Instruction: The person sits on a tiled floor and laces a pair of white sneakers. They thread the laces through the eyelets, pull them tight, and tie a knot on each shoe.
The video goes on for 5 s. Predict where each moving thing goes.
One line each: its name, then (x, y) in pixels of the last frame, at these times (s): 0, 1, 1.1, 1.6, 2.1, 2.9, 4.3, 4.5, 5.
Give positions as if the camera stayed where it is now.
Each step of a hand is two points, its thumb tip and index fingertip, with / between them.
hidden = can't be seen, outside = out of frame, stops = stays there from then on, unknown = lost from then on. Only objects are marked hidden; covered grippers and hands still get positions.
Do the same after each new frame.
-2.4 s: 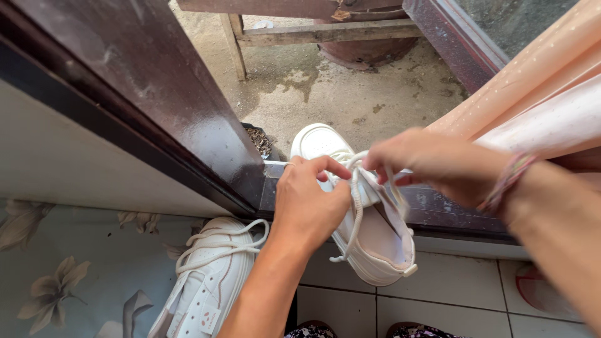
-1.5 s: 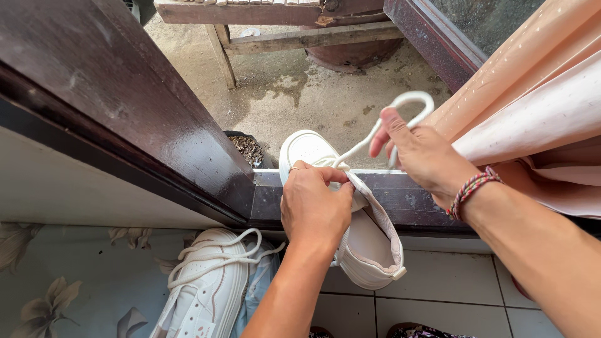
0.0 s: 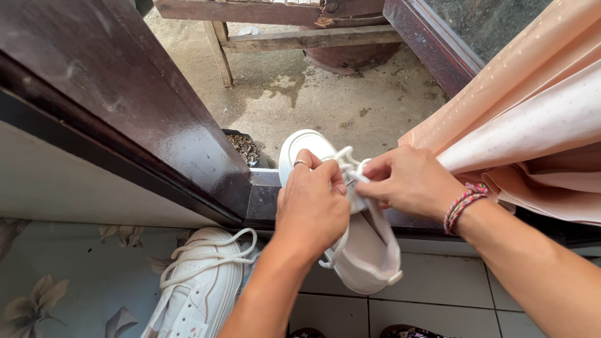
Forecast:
white sneaker: (349, 214) (353, 207) (351, 207) (357, 207) (347, 201) (352, 200) (346, 208) stops
white shoelace: (347, 167) (340, 172) (338, 173) (354, 158) (339, 174) (352, 170) (341, 159) (327, 164) (337, 158)
left hand: (338, 191)/(337, 190) (336, 199)/(328, 206) (318, 220)/(303, 235) (366, 183)/(348, 173) (294, 228)/(285, 232) (353, 186)/(338, 186) (340, 157)/(360, 175) (289, 142)/(307, 146) (336, 150)/(343, 153)
right hand: (355, 185)/(367, 190) (361, 173)/(364, 166) (362, 171)/(373, 164) (370, 168)/(372, 165) (371, 165)/(380, 165) (368, 174)/(380, 175) (323, 98)/(306, 118) (315, 155)/(315, 163) (312, 126)/(304, 138)

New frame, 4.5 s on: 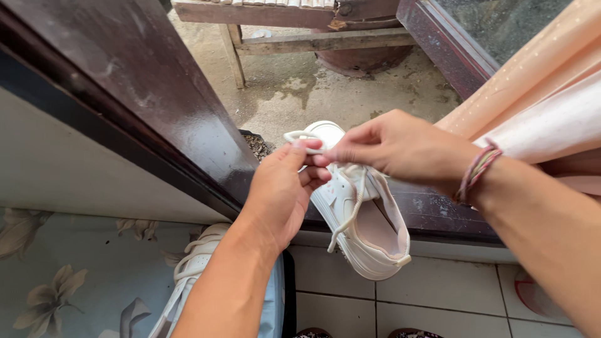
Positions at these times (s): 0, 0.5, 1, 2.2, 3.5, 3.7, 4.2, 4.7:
white sneaker: (355, 201) (355, 201) (351, 200) (351, 199) (335, 207) (334, 208) (335, 200) (346, 201)
white shoelace: (338, 164) (348, 159) (333, 168) (338, 164) (337, 179) (328, 172) (341, 186) (347, 175)
left hand: (301, 142)/(319, 146) (347, 151)/(354, 154) (327, 179)/(322, 173) (352, 201)/(310, 158) (324, 192)/(306, 180) (322, 187)/(311, 186) (323, 187)/(308, 183) (323, 195)/(319, 162)
right hand: (328, 155)/(326, 163) (325, 126)/(316, 138) (341, 187)/(346, 181) (354, 175)/(353, 174) (334, 176)/(351, 172) (331, 190)/(342, 186) (368, 233)/(386, 247) (367, 184)/(370, 157)

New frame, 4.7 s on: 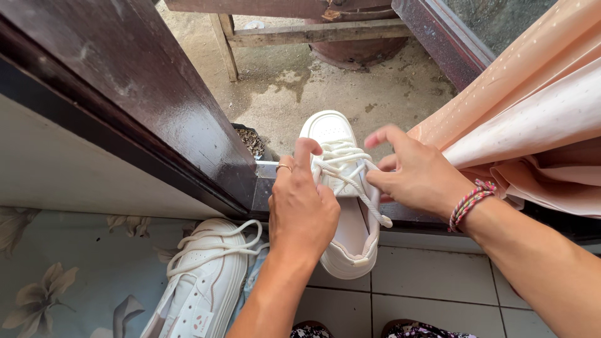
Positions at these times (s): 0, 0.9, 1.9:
left hand: (318, 188)/(314, 154) (323, 178)/(295, 156) (323, 188)/(330, 181)
right hand: (362, 176)/(365, 149) (338, 187)/(343, 184) (356, 180)/(347, 172)

